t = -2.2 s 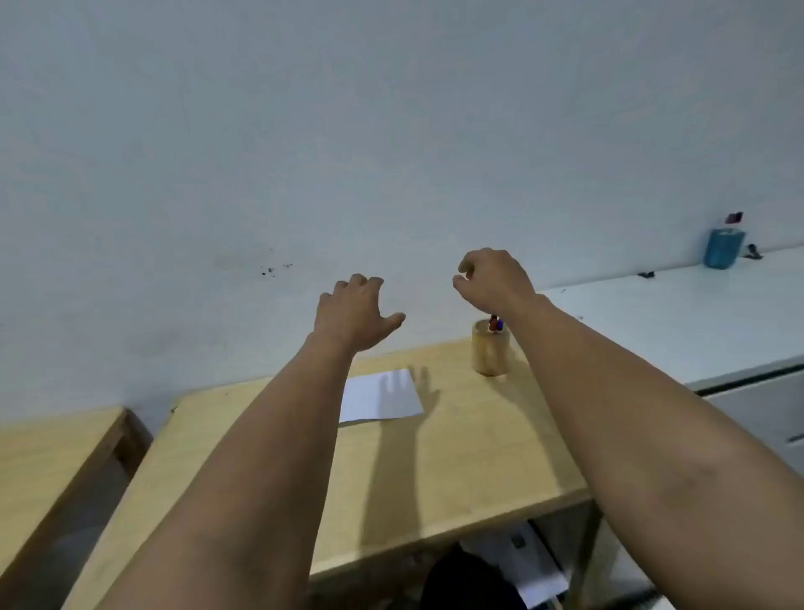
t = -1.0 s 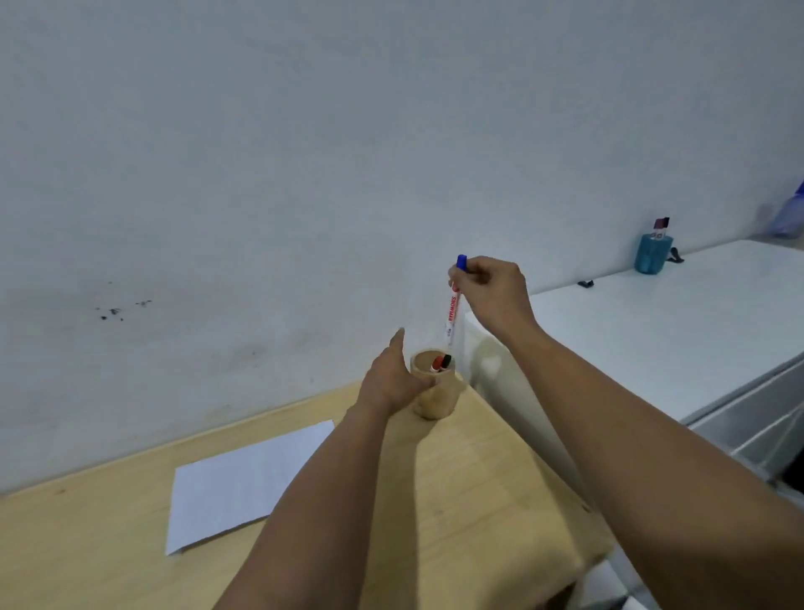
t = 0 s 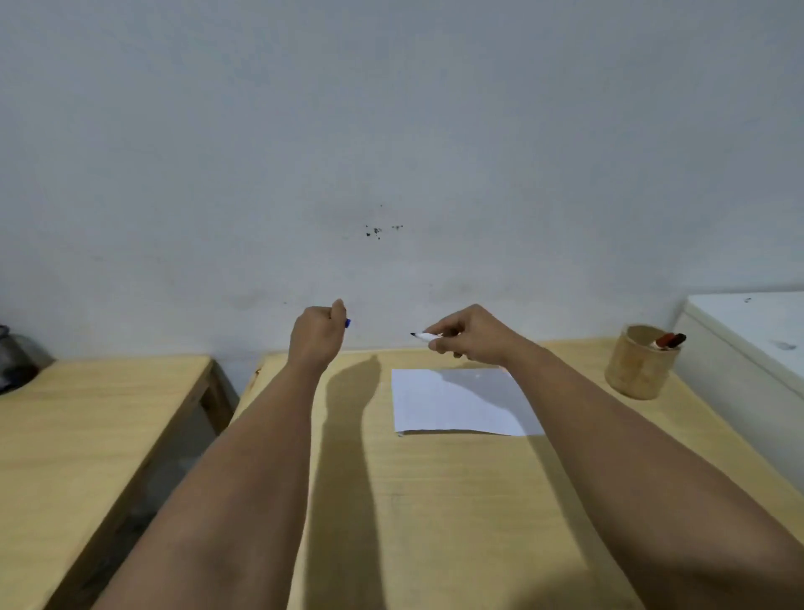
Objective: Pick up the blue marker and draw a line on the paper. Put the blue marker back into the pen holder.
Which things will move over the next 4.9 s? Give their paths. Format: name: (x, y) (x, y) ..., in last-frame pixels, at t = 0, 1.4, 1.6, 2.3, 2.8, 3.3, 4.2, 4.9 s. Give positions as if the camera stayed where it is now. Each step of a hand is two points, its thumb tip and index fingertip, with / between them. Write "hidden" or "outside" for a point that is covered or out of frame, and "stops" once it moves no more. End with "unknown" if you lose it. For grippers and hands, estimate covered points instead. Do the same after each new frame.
blue marker: (435, 337) (442, 348) (434, 361) (424, 373) (424, 371) (463, 333) (506, 331) (681, 266)
blue marker cap: (347, 323) (343, 385) (343, 385) (343, 385) (343, 385) (341, 385) (470, 316) (682, 239)
left hand: (338, 302)/(334, 338) (414, 427)/(404, 393) (413, 424)/(398, 383) (411, 423)/(387, 387) (411, 423)/(386, 386) (351, 381)/(348, 376) (472, 305)/(470, 314) (630, 309)/(596, 285)
right hand: (434, 346)/(426, 339) (420, 337)/(414, 353) (410, 354)/(407, 367) (399, 368)/(403, 385) (401, 373)/(405, 386) (469, 323)/(457, 325) (525, 343)/(518, 334) (681, 287)/(675, 278)

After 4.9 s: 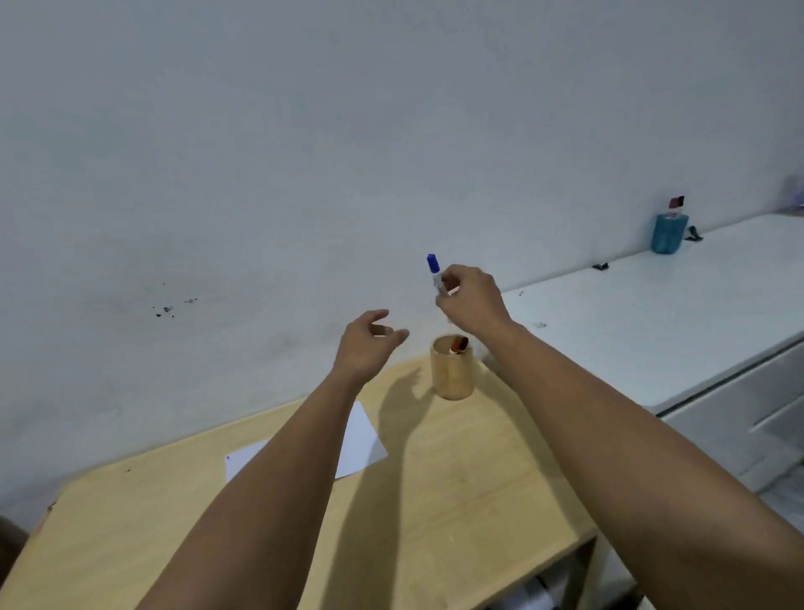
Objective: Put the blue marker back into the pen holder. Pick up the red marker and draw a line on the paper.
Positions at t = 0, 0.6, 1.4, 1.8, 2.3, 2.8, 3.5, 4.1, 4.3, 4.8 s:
blue marker: (440, 284) (447, 341) (451, 351) stops
red marker: (455, 346) (455, 346) (454, 348) (462, 316) (415, 314) (241, 400) (308, 384) (268, 411) (269, 428) (264, 437)
blue marker cap: (432, 263) (448, 324) (452, 346) stops
red marker cap: (456, 343) (456, 343) (456, 343) (469, 284) (392, 296) (193, 399) (180, 449) (171, 484) stops
left hand: (407, 329)/(387, 313) (467, 372)/(443, 348) (466, 375)/(441, 350) (464, 377)/(427, 344) (369, 302)/(371, 326) (188, 366)/(192, 420) (191, 472)/(173, 490) (259, 500)/(254, 473) (253, 497)/(248, 471) (245, 499)/(227, 466)
right hand: (443, 300)/(439, 294) (438, 329)/(445, 320) (451, 354)/(453, 350) (461, 298)/(467, 296) (402, 308)/(390, 299) (208, 405)/(208, 406) (299, 374)/(288, 369) (232, 407)/(239, 426) (239, 427)/(241, 444) (235, 442)/(244, 457)

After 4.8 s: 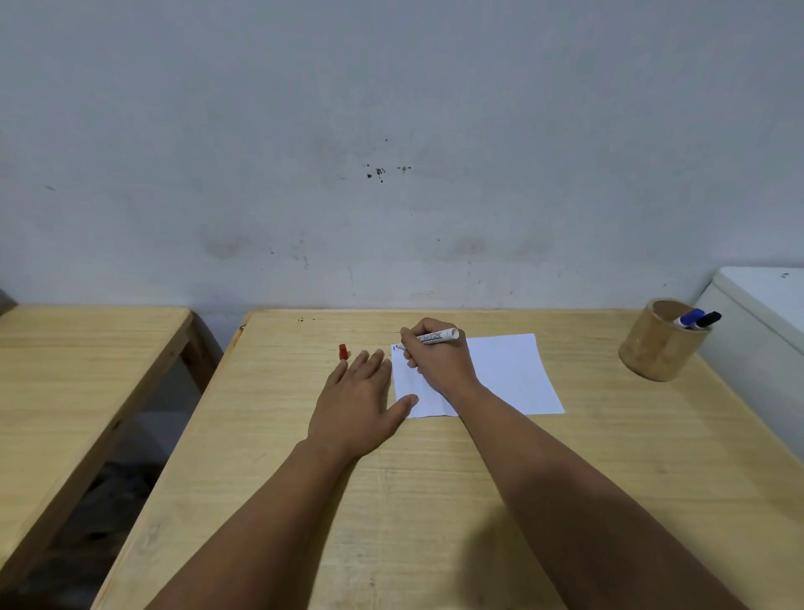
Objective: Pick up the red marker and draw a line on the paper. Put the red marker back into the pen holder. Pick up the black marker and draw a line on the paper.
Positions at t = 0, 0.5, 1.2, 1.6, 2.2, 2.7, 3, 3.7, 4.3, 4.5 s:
red marker: (430, 338) (463, 305) (477, 292) (548, 279) (720, 247) (688, 290) (671, 312) stops
black marker: (703, 322) (703, 322) (703, 322) (703, 322) (703, 322) (703, 322) (703, 322) (658, 277) (491, 282) (500, 310)
red marker cap: (343, 351) (343, 351) (414, 278) (514, 270) (764, 206) (704, 276) (676, 308) stops
black marker cap: (710, 318) (710, 318) (710, 318) (710, 318) (710, 318) (706, 319) (704, 320) (631, 240) hidden hidden
left hand: (410, 393)/(390, 354) (413, 389)/(391, 359) (412, 267)/(412, 276) (519, 261)/(517, 271) (669, 291)/(657, 251) (690, 354)/(662, 312) (686, 355)/(664, 311) (627, 218)/(603, 268) (350, 267)/(334, 308) (357, 341)/(337, 343)
right hand: (404, 333)/(409, 351) (431, 287)/(438, 304) (490, 300)/(492, 290) (570, 292)/(570, 279) (740, 256)/(743, 246) (700, 279)/(706, 313) (699, 331)/(687, 316) (638, 265)/(626, 263) (492, 289)/(477, 286) (496, 300)/(490, 285)

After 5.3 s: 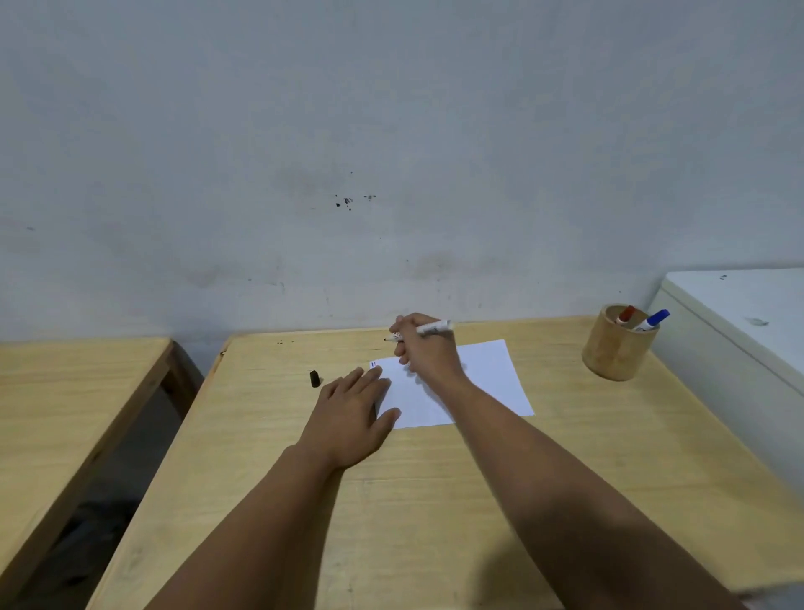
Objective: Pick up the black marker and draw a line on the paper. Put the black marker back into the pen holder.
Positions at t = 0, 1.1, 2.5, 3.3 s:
black marker: (421, 331) (445, 322) (637, 278) (643, 299)
black marker cap: (315, 379) (315, 379) (619, 253) (642, 292)
left hand: (394, 408)/(386, 379) (395, 405)/(368, 382) (609, 249)/(601, 245) (630, 352)/(603, 313)
right hand: (398, 320)/(393, 336) (414, 304)/(423, 318) (637, 301)/(632, 283) (629, 299)/(628, 293)

